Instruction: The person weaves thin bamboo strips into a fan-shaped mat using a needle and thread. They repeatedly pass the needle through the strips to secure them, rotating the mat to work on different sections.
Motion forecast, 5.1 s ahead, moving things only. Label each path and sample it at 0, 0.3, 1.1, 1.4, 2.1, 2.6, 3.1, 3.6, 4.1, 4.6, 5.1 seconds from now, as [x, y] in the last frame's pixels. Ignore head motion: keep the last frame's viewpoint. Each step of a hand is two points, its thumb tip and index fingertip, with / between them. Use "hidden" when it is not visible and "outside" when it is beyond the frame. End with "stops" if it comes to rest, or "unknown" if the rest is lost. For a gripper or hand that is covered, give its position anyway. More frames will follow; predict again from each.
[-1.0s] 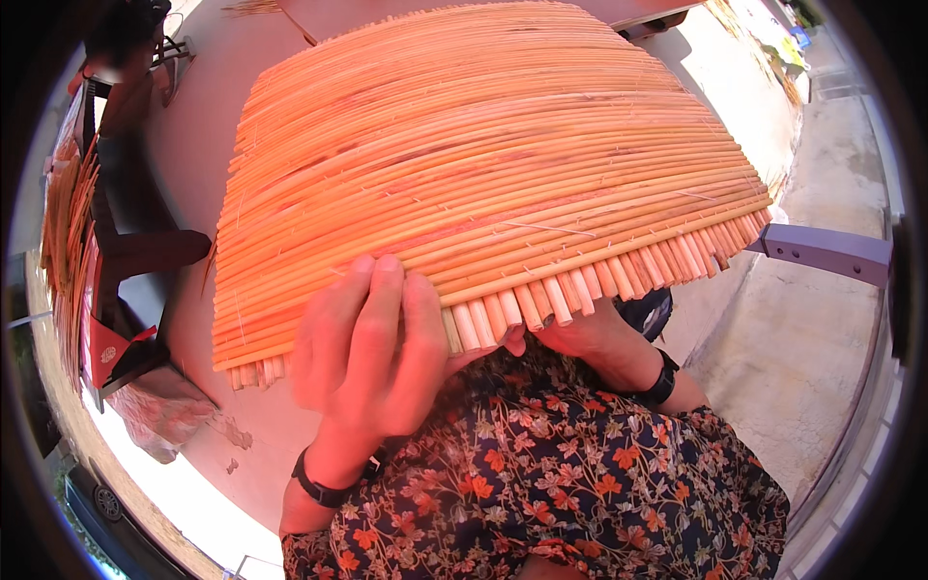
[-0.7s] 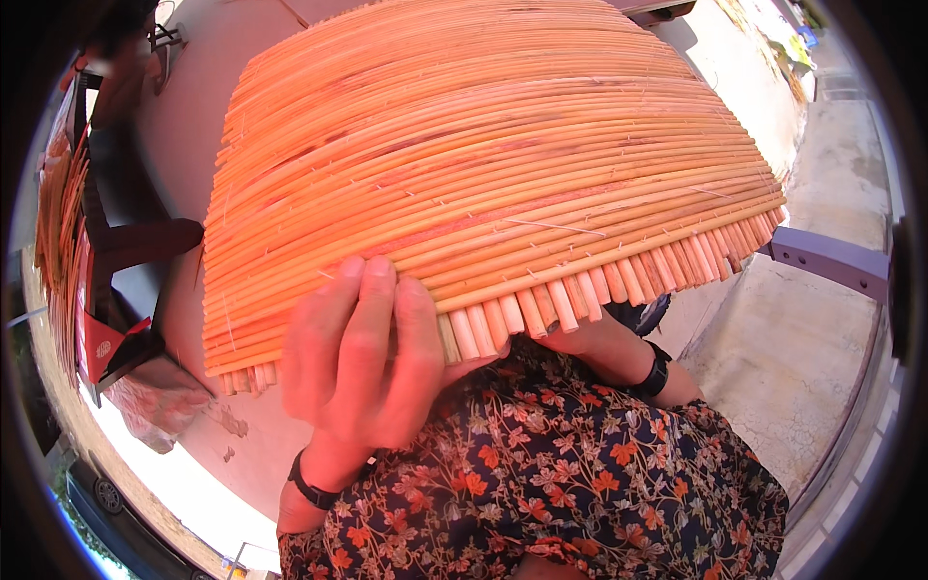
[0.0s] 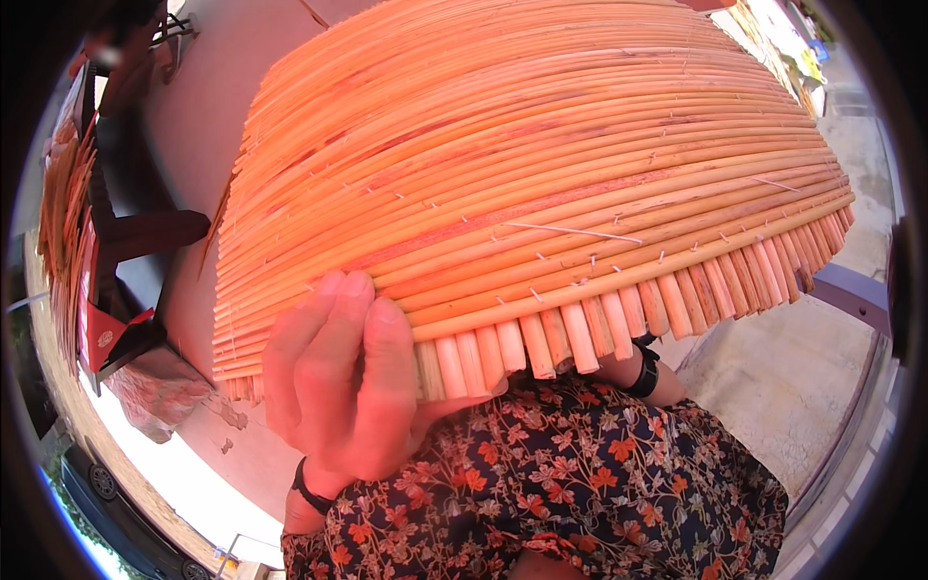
woven bamboo mat: [493, 162] [499, 37] [493, 85] [494, 108] [513, 124] [518, 112] [505, 134] [515, 127] [519, 135] [529, 125] [507, 128]
left hand: [495, 371]/[381, 289] [315, 325]/[222, 224] [459, 342]/[304, 249] [467, 349]/[331, 271] [497, 380]/[362, 296] [510, 382]/[374, 298] [499, 389]/[366, 302] [514, 391]/[378, 301] [510, 388]/[386, 306] [517, 384]/[393, 302] [497, 388]/[361, 297]
right hand: [507, 313]/[482, 289] [507, 243]/[460, 205] [452, 293]/[439, 283] [550, 281]/[480, 306] [480, 291]/[473, 242] [469, 301]/[469, 248] [495, 324]/[485, 272] [485, 324]/[476, 273] [499, 326]/[485, 273] [504, 307]/[503, 263] [504, 311]/[497, 266]

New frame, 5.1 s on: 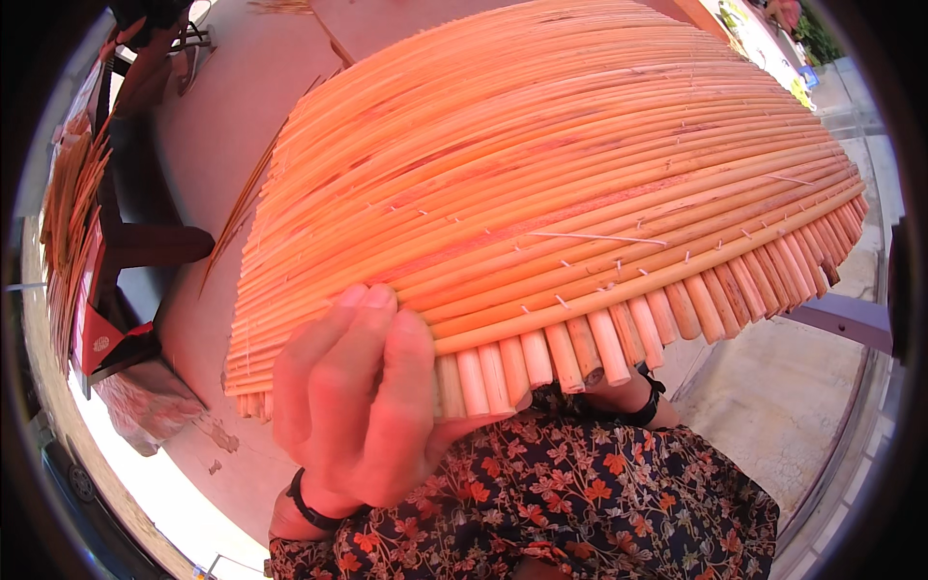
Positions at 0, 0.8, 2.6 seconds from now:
woven bamboo mat: [519, 177] [524, 174] [514, 153]
left hand: [515, 389]/[405, 312] [516, 392]/[414, 312] [426, 281]/[416, 264]
right hand: [506, 338]/[502, 297] [501, 341]/[501, 290] [478, 237]/[478, 226]

